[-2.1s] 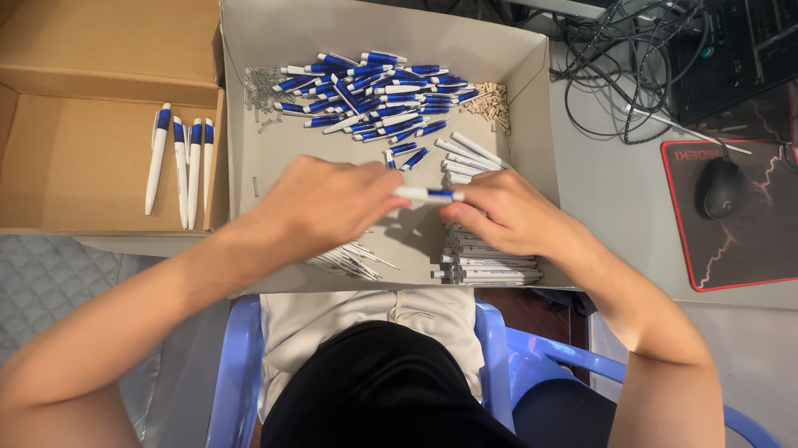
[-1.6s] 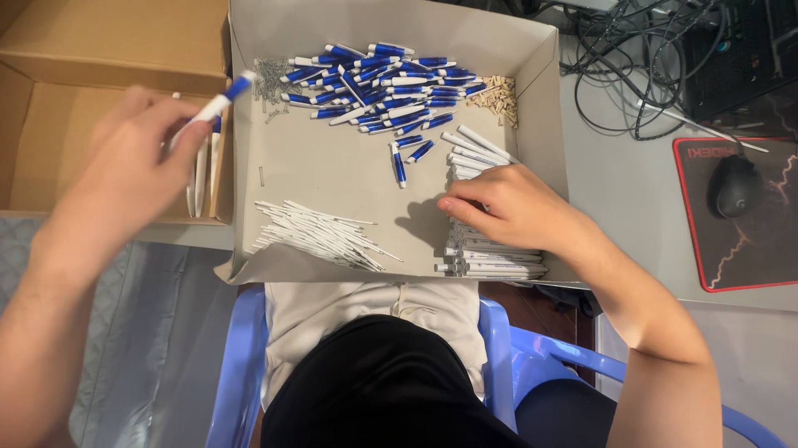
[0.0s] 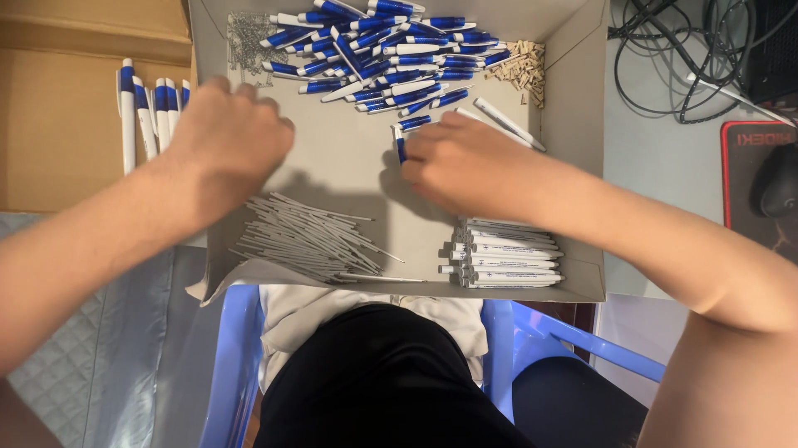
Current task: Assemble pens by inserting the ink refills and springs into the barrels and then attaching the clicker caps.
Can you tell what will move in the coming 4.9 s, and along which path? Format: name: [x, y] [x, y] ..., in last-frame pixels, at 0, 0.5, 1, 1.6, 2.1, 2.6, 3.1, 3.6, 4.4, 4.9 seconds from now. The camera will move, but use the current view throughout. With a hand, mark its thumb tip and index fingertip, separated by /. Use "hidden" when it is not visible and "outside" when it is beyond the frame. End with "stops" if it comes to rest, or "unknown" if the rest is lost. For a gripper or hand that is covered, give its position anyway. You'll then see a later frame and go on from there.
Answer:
small metal spring: hidden hidden hidden [370, 137] [393, 152] [397, 155] [395, 163] [404, 167] [397, 137] [412, 126]
thin white ink refill: hidden hidden [347, 188] [400, 164] [395, 165] [397, 168] [395, 172] [393, 175] [356, 131] [377, 120]
white pen barrel: [507, 123] [507, 123] [507, 123] [507, 123] [507, 123] [507, 123] [507, 123] [500, 96] [510, 83] [463, 138]
left hand: [255, 137]/[262, 147] [242, 166]/[238, 173] [248, 146]/[245, 154] [372, 143]/[367, 140] [390, 157]/[391, 155] [392, 159]/[393, 159] [387, 168]/[390, 167] [389, 171]/[392, 167] [384, 137]/[387, 138] [382, 123]/[396, 119]
right hand: [420, 185]/[418, 180] [368, 206]/[361, 198] [386, 191]/[378, 180] [419, 176]/[415, 176] [393, 180]/[385, 173] [393, 182]/[389, 178] [397, 186]/[395, 176] [500, 112]/[509, 114] [518, 93]/[504, 66] [466, 143]/[445, 128]

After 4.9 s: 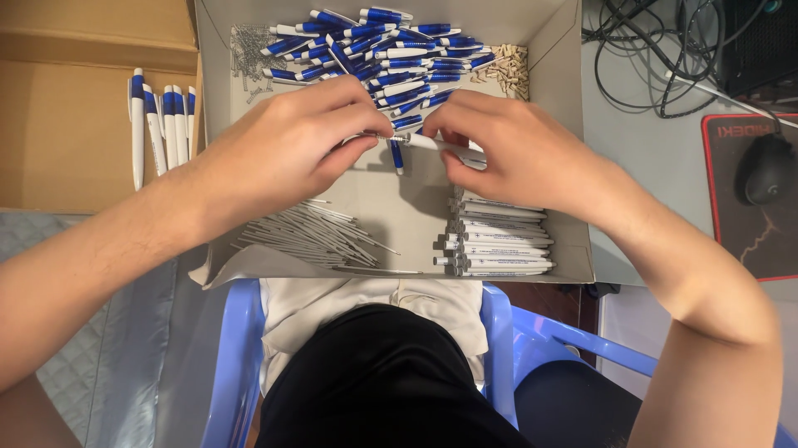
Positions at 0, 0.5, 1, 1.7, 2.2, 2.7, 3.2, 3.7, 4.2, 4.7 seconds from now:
white pen barrel: [445, 148] [422, 150] [414, 158] [422, 185] [422, 181] stops
blue and white clicker cap: [397, 154] [397, 154] [397, 154] [383, 181] [385, 136] [386, 145] [402, 187] hidden hidden hidden
left hand: [372, 137]/[385, 133] [378, 134]/[379, 138] [373, 75]/[374, 67] [371, 142]/[369, 169] [376, 155]/[386, 141] [390, 161]/[419, 146] [404, 205]/[412, 186] [383, 175]/[399, 192] [373, 171]/[399, 187] [375, 174]/[393, 189]
right hand: [452, 154]/[431, 141] [423, 158]/[415, 148] [415, 178]/[416, 169] [428, 200]/[420, 192] [429, 194]/[417, 189] [428, 191]/[411, 192] [426, 196]/[447, 192] [439, 199]/[426, 189] [526, 84]/[541, 87] [519, 86]/[517, 91]

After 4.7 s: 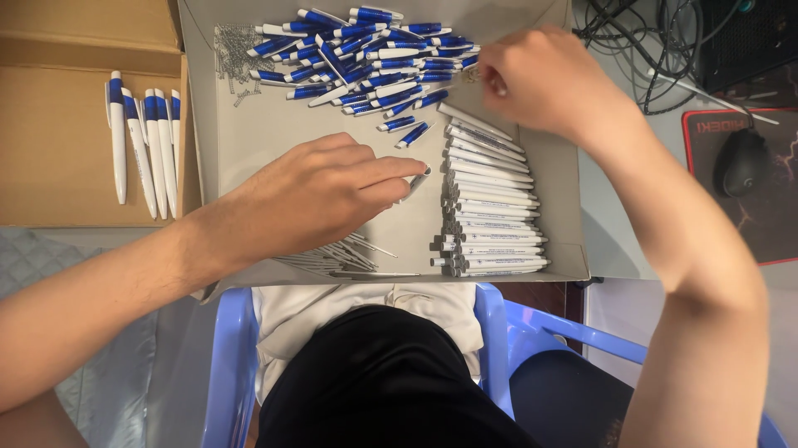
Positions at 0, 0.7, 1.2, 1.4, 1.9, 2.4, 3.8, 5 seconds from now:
white pen barrel: [418, 182] [420, 180] [420, 181] [421, 181] [420, 179] [423, 178] [459, 168] [460, 189]
blue and white clicker cap: hidden hidden [399, 199] [402, 198] [409, 197] [402, 201] [393, 160] [399, 188]
left hand: [366, 178]/[384, 194] [379, 175]/[382, 194] [384, 189]/[385, 197] [385, 185]/[392, 192] [381, 177]/[384, 196] [397, 209]/[411, 194] [397, 183]/[405, 155] [399, 192]/[407, 184]
right hand: [507, 86]/[505, 90] [438, 164]/[429, 161] [433, 171]/[430, 168] [433, 172]/[429, 168] [436, 183]/[420, 173] [428, 183]/[417, 175] [438, 173]/[432, 164] [419, 194]/[413, 180]

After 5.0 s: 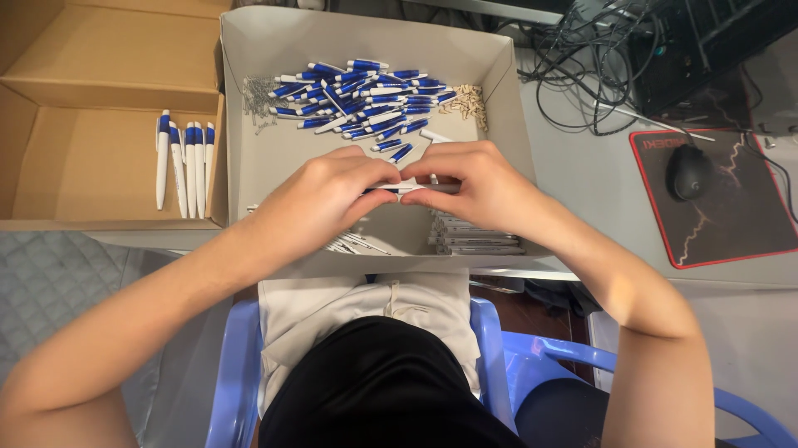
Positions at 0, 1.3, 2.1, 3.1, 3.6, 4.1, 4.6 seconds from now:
white pen barrel: [439, 188] [425, 174] [420, 185] [418, 190] [420, 191] [417, 192] [410, 200]
blue and white clicker cap: [389, 188] [377, 169] [375, 186] hidden hidden hidden [366, 200]
left hand: [389, 192]/[395, 185] [376, 180]/[387, 174] [382, 195]/[383, 195] [381, 190]/[377, 201] [381, 194]/[378, 202] [381, 197]/[380, 204] [385, 212]/[384, 207]
right hand: [406, 195]/[400, 183] [447, 179]/[438, 166] [446, 188]/[433, 179] [446, 191]/[437, 188] [445, 195]/[432, 192] [440, 198]/[426, 190] [442, 195]/[440, 211]

